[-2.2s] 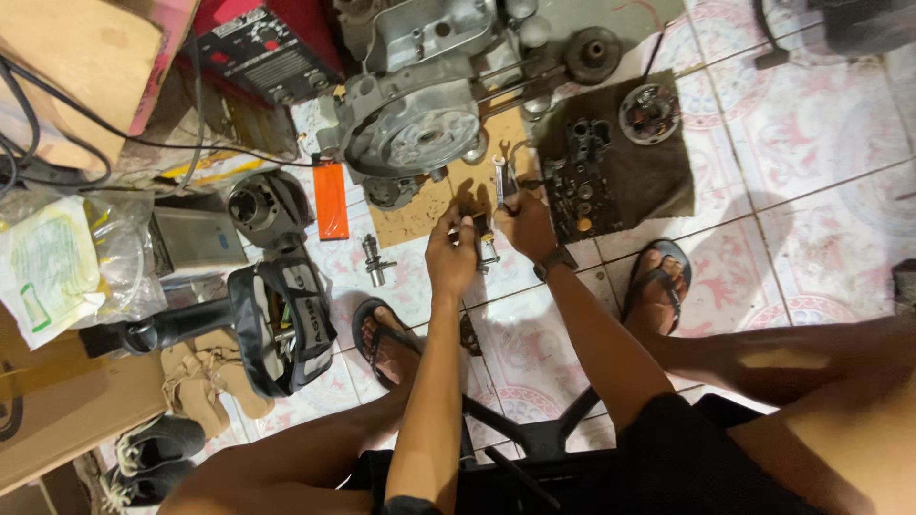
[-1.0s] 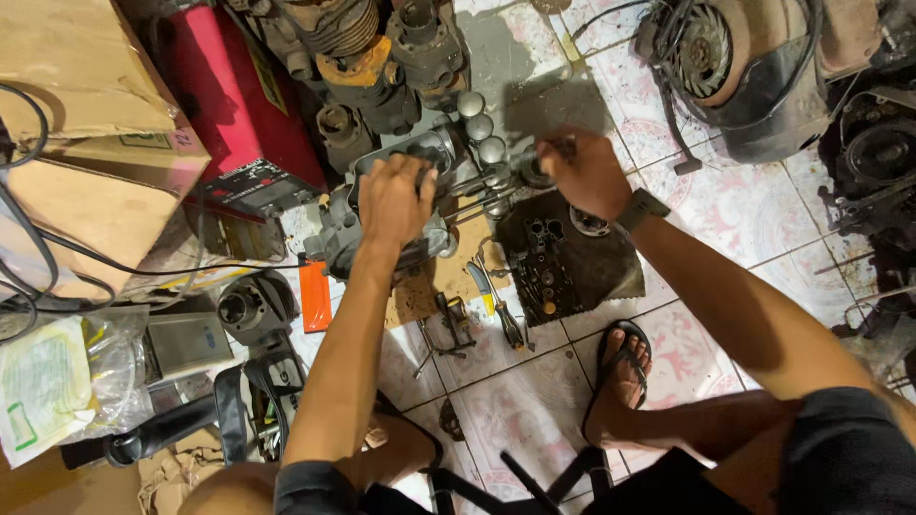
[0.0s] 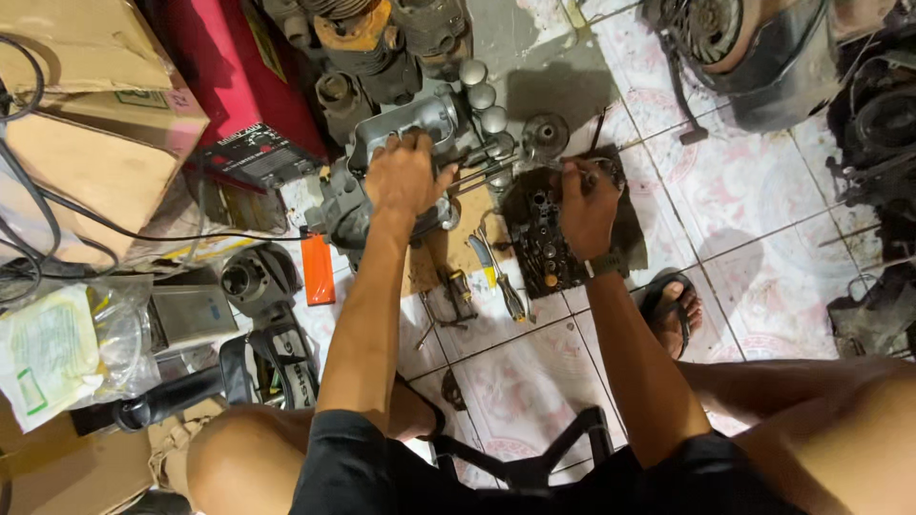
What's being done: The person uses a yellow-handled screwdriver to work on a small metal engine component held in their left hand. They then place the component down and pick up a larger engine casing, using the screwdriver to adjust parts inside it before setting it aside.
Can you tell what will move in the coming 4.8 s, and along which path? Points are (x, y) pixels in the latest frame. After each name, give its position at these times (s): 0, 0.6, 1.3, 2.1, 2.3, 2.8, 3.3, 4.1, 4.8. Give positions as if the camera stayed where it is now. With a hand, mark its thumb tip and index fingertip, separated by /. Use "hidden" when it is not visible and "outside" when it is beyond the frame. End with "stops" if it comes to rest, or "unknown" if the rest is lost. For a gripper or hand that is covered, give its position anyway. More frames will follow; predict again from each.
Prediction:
yellow-handled screwdriver: (459, 286) (459, 286) (459, 286) (459, 286) (459, 286) (457, 292) (454, 286) (385, 89) (351, 101)
small grey metal tray-shaped housing: (408, 126) (403, 133) (406, 126) (402, 139) (402, 135) (404, 136) (401, 134) (390, 140) (394, 132)
silver open-end wrench: (580, 167) (565, 167) (544, 162) hidden hidden hidden hidden (474, 294) (474, 294)
left hand: (452, 175)/(422, 153) (442, 177)/(421, 156) (441, 177)/(415, 152) (359, 166)/(343, 159) (360, 167)/(345, 159) (347, 175)/(342, 162) (351, 174)/(348, 158) (343, 161)/(359, 164) (340, 165)/(355, 159)
right hand: (576, 167)/(568, 165) (566, 164)/(556, 159) (554, 169)/(548, 164) (484, 312)/(468, 295) (490, 322)/(471, 296) (459, 301)/(464, 277) (454, 293)/(454, 270) (404, 120)/(409, 72) (372, 135)/(363, 100)

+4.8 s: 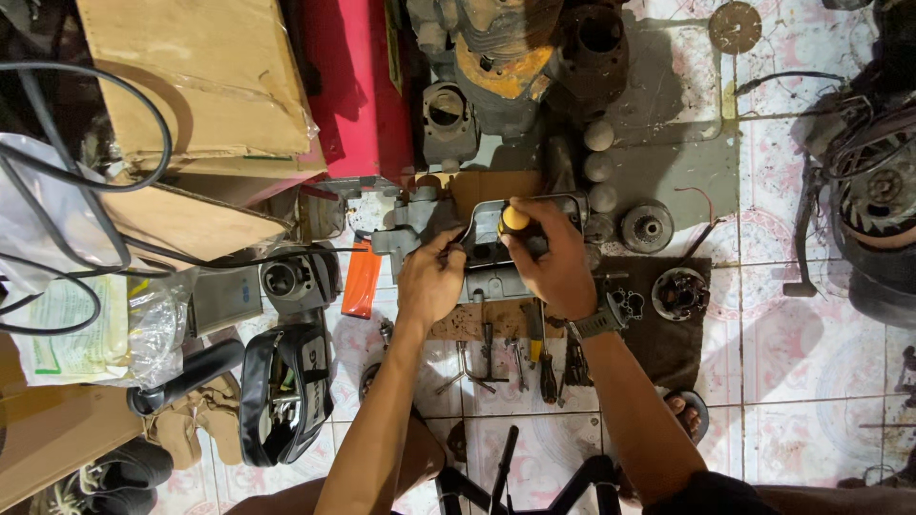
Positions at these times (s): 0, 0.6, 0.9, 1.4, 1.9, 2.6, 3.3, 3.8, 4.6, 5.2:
yellow-handled screwdriver: (512, 220) (517, 216) (518, 217) (522, 220) (516, 227) (505, 239) stops
right hand: (506, 236)/(514, 199) (506, 232)/(524, 202) (505, 232)/(526, 202) (507, 234)/(532, 209) (505, 236)/(526, 211) (494, 239)/(507, 214) (503, 241)/(495, 213) (504, 239)/(493, 215) (507, 241)/(495, 220) (508, 238)/(499, 213)

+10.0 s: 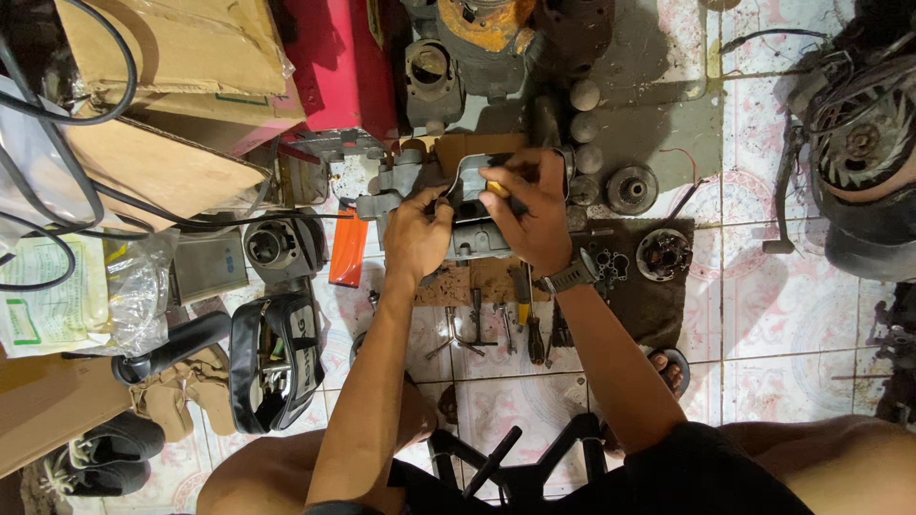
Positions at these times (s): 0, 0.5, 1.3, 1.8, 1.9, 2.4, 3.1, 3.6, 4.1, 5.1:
right hand: (488, 190)/(483, 167) (497, 185)/(487, 159) (506, 186)/(491, 154) (495, 188)/(488, 160) (497, 186)/(491, 159) (502, 185)/(487, 158) (509, 183)/(492, 151) (501, 187)/(488, 160) stops

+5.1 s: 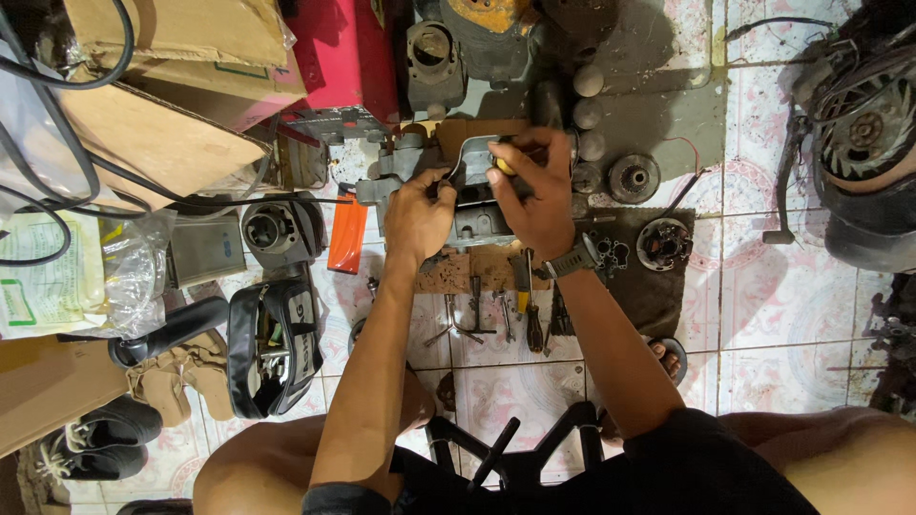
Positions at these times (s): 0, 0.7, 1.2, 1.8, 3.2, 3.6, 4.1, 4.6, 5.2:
yellow-handled screwdriver: (504, 166) (507, 165) (504, 168) (513, 170) (592, 391) (606, 411) (597, 414) (608, 419) hidden
small grey metal tray-shaped housing: (512, 167) (515, 167) (515, 168) (530, 156) (598, 321) (618, 345) (605, 327) (611, 334) (692, 304)
left hand: (447, 188)/(452, 177) (455, 191)/(461, 181) (456, 190)/(462, 173) (453, 180)/(462, 152) (525, 405)/(522, 373) (552, 414)/(550, 381) (562, 372)/(576, 366) (568, 383)/(576, 373) (609, 329)/(607, 315)
right hand: (498, 169)/(492, 139) (504, 172)/(501, 137) (505, 179)/(499, 142) (520, 182)/(506, 142) (610, 373)/(588, 344) (616, 377)/(605, 386) (594, 378)/(592, 374) (608, 382)/(600, 383) (704, 334)/(697, 320)

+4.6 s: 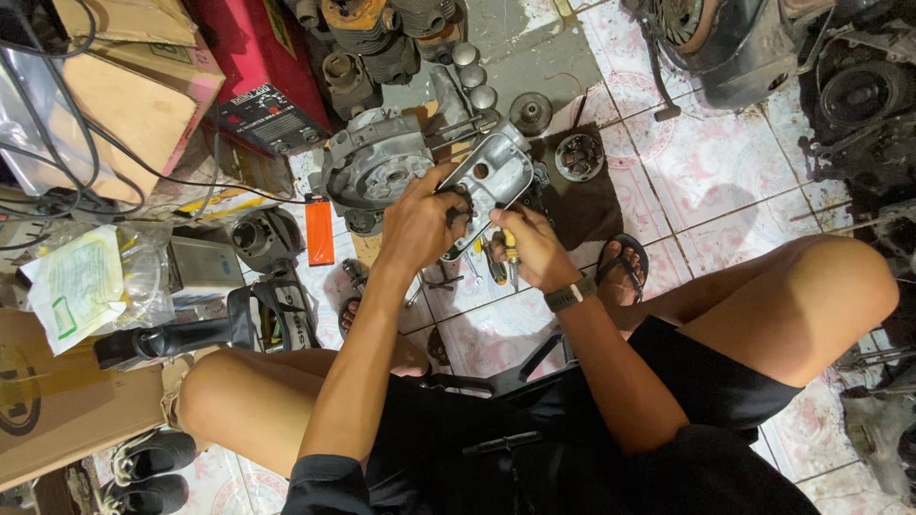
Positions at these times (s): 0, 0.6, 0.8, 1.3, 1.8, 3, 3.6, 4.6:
small grey metal tray-shaped housing: (487, 179) (595, 178) (594, 192) (591, 199) (591, 206) (588, 215) stops
small screw: hidden (505, 195) (507, 200) (504, 212) (517, 215) (521, 236) (528, 240) hidden
left hand: (461, 222)/(463, 210) (503, 193)/(500, 185) (508, 203)/(503, 198) (505, 217)/(502, 212) (518, 218)/(513, 213) (522, 238)/(518, 233) (533, 238)/(532, 237) (497, 241)/(502, 245)
right hand: (493, 212)/(493, 221) (602, 188)/(608, 192) (606, 202)/(615, 206) (599, 205)/(608, 207) (598, 214)/(599, 222) (603, 208)/(610, 199) (571, 198)/(572, 201) (530, 214)/(535, 213)

